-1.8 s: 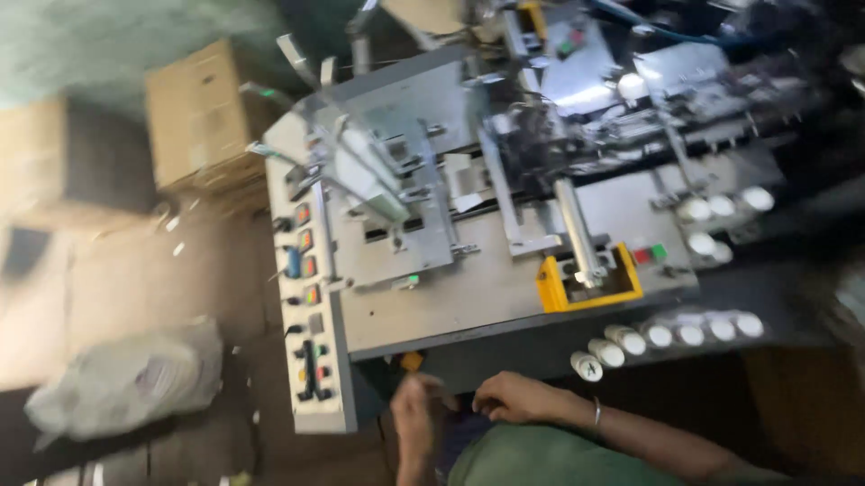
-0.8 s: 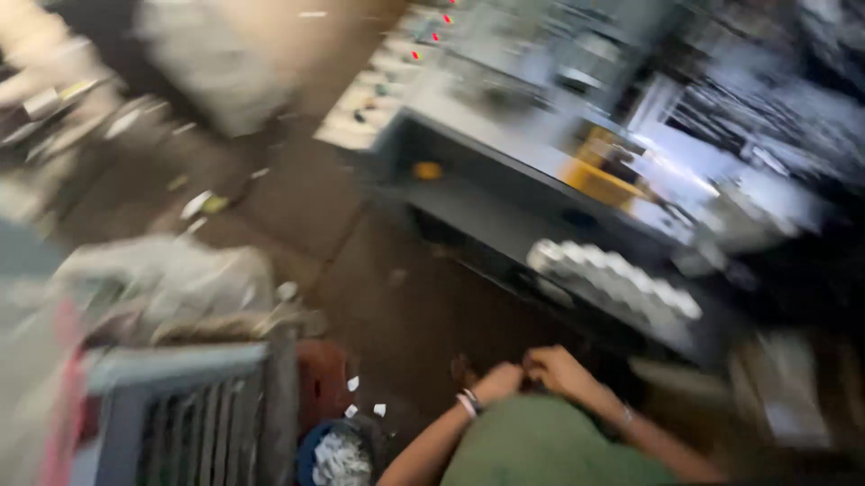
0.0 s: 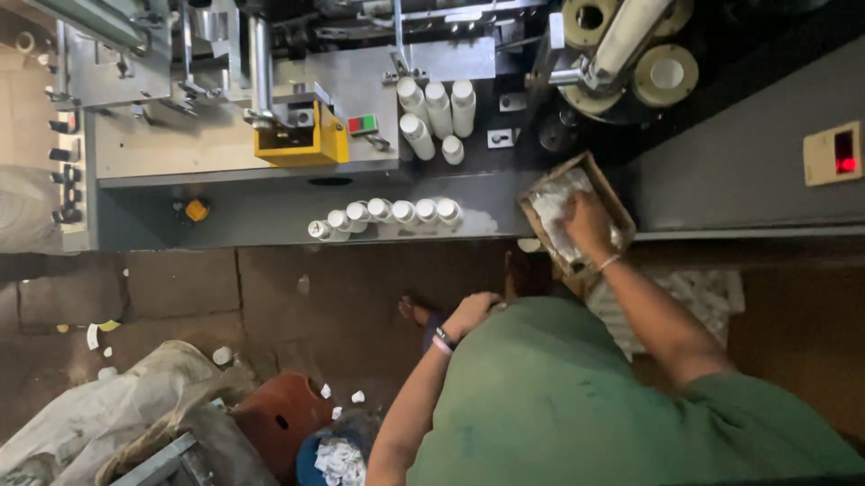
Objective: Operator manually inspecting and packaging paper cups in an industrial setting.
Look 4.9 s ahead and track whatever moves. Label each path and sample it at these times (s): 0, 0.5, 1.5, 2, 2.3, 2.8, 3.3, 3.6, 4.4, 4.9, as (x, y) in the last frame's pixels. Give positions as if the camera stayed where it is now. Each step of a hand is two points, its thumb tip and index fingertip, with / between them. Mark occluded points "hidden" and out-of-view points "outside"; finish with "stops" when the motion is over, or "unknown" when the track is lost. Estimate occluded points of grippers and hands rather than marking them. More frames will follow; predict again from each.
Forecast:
short stack of white paper cups: (449, 212) (449, 212) (449, 212) (449, 212) (492, 199) (494, 194) hidden hidden (472, 201) (447, 211)
clear plastic bag: (561, 209) (561, 227) (458, 283) (447, 275) (441, 270) (431, 263) (447, 271) (451, 287) (459, 257) (473, 261)
left hand: (504, 309)/(502, 305) (461, 286)/(459, 279) (445, 290)/(436, 290) (392, 237)/(366, 237) (389, 237)/(367, 233) (418, 270)/(414, 272) (440, 277)/(433, 274) (444, 286)/(437, 278) (454, 255)/(447, 256) (467, 266)/(463, 264)
right hand: (567, 210)/(570, 201) (551, 216)/(551, 213) (533, 264)/(541, 240) (488, 227)/(497, 190) (481, 212)/(498, 188) (512, 238)/(516, 226) (448, 219)/(445, 192) (458, 209)/(434, 182) (478, 215)/(483, 192) (460, 250)/(459, 238)

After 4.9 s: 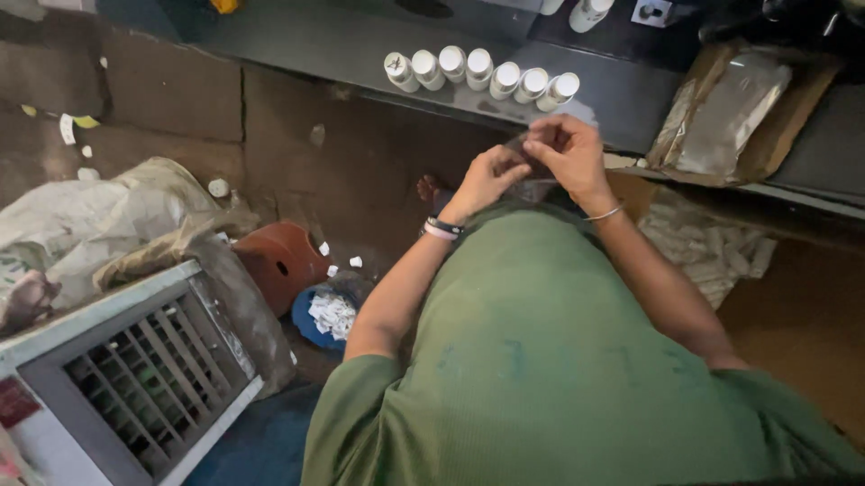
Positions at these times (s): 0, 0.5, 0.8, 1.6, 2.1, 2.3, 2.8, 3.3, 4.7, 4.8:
short stack of white paper cups: (560, 90) (560, 90) (560, 90) (560, 90) (511, 186) (490, 220) (594, 101) (842, 277) hidden hidden
clear plastic bag: (531, 165) (516, 177) (517, 197) (538, 154) (506, 185) (480, 214) (570, 102) (842, 277) hidden hidden
left hand: (526, 169)/(520, 164) (510, 152)/(513, 159) (524, 176)/(516, 195) (516, 134)/(524, 140) (493, 173)/(502, 170) (484, 168)/(485, 170) (556, 129)/(550, 93) (581, 223)/(579, 218) (550, 194)/(547, 190) (550, 195)/(546, 190)
right hand: (531, 147)/(534, 131) (524, 150)/(520, 156) (546, 174)/(541, 193) (559, 135)/(549, 144) (515, 157)/(518, 157) (507, 188)/(501, 186) (643, 122)/(648, 121) (673, 188)/(679, 181) (729, 123)/(729, 117) (735, 121)/(737, 115)

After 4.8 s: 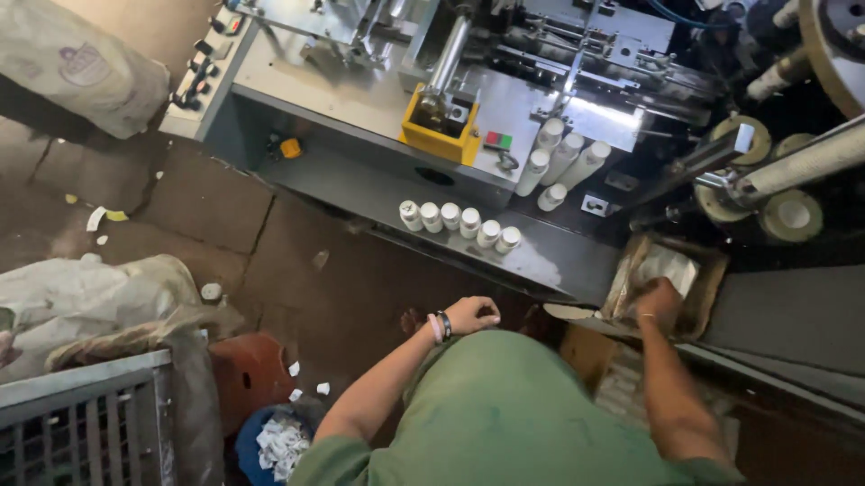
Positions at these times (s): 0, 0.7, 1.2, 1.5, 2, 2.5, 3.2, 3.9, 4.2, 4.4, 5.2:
short stack of white paper cups: (508, 240) (508, 240) (508, 240) (508, 240) (508, 240) (508, 240) (508, 240) (475, 288) (452, 307) (452, 285) (729, 412)
clear plastic bag: (662, 277) (510, 264) (503, 282) (505, 267) (486, 280) (489, 290) (500, 301) (477, 287) (443, 312) (447, 286) (729, 412)
left hand: (498, 320)/(496, 316) (485, 244)/(500, 249) (501, 297)/(496, 265) (490, 286)/(483, 284) (417, 249)/(427, 260) (450, 256)/(466, 253) (488, 277)/(489, 293) (474, 284)/(477, 281) (475, 258)/(478, 257) (499, 258)/(499, 251) (508, 304)/(507, 288)
right hand: (649, 285)/(651, 281) (509, 303)/(501, 297) (516, 270)/(515, 264) (502, 271)/(500, 269) (522, 260)/(521, 255) (477, 255)/(477, 260) (506, 300)/(512, 300) (493, 272)/(495, 272) (474, 299)/(465, 293) (463, 288)/(465, 285) (604, 321)/(608, 317)

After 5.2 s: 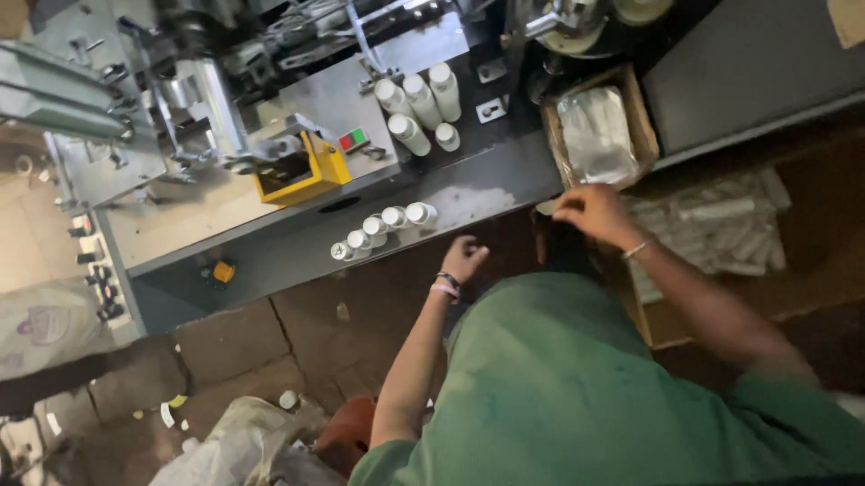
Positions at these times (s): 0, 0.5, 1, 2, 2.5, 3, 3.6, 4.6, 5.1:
short stack of white paper cups: (422, 216) (422, 216) (422, 216) (422, 216) (422, 216) (429, 207) (385, 318) hidden hidden
clear plastic bag: hidden (594, 124) (466, 231) (434, 268) (416, 280) (430, 209) (380, 324) hidden hidden
left hand: (489, 252)/(480, 239) (449, 238)/(442, 232) (462, 236)/(447, 211) (398, 259)/(412, 269) (399, 273)/(412, 273) (411, 217)/(415, 217) (380, 255)/(374, 250) (441, 284)/(439, 284) (344, 322)/(356, 319)
right hand: (556, 216)/(557, 210) (586, 143)/(593, 131) (481, 241)/(493, 233) (429, 234)/(438, 247) (411, 243)/(430, 255) (422, 190)/(421, 196) (404, 286)/(403, 283) (506, 122)/(505, 94) unknown

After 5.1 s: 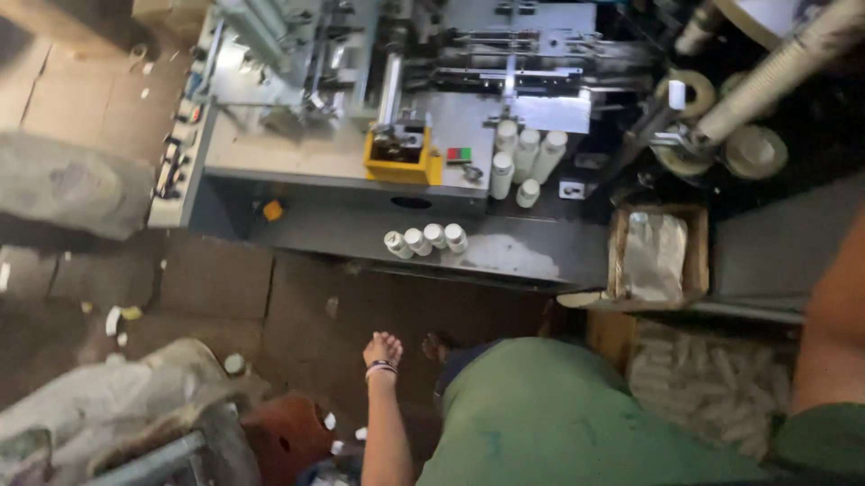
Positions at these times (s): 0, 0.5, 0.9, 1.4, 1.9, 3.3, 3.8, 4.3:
long stack of white paper cups: hidden hidden (444, 290) (533, 246) (595, 162) (513, 160) stops
short stack of white paper cups: hidden hidden hidden hidden (470, 276) (460, 266) (505, 217) (468, 230)
short stack of white paper cups: hidden hidden hidden hidden (472, 339) (472, 303) (453, 299) (441, 295)
left hand: (376, 330)/(387, 332) (389, 271)/(401, 259) (461, 297)/(413, 217) (440, 288)/(458, 281) (482, 302)/(468, 268) (490, 316)/(480, 292) (469, 305)/(455, 296) (449, 300)/(437, 290)

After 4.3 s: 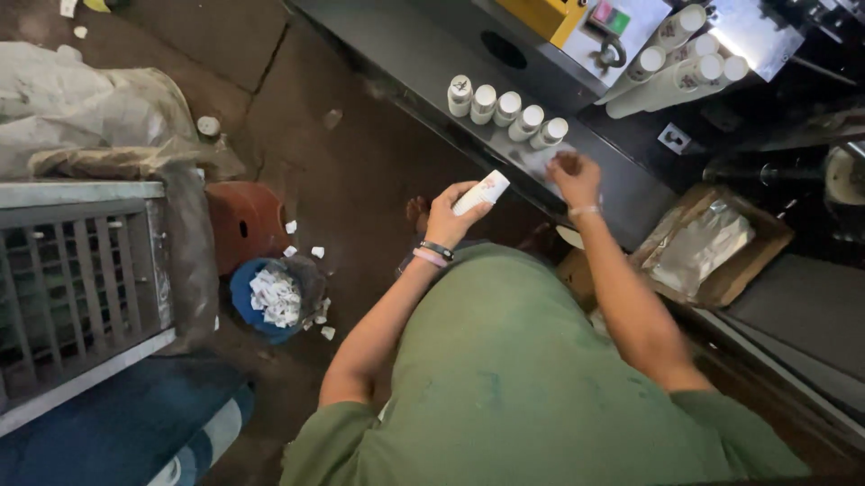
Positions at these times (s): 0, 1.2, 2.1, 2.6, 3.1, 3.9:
long stack of white paper cups: (669, 86) (669, 86) (676, 179) (671, 218) (515, 215) (487, 207)
short stack of white paper cups: (481, 193) (696, 159) (767, 136) (747, 185) (605, 168) (587, 149)
left hand: (487, 205)/(478, 184) (523, 173)/(530, 178) (532, 202)/(545, 203) (616, 242)/(638, 197) (516, 218)/(521, 182) (491, 216)/(490, 181)
right hand: (549, 163)/(556, 156) (659, 155)/(713, 147) (655, 207)/(691, 156) (688, 219)/(701, 185) (588, 173)/(617, 152) (588, 155)/(611, 144)

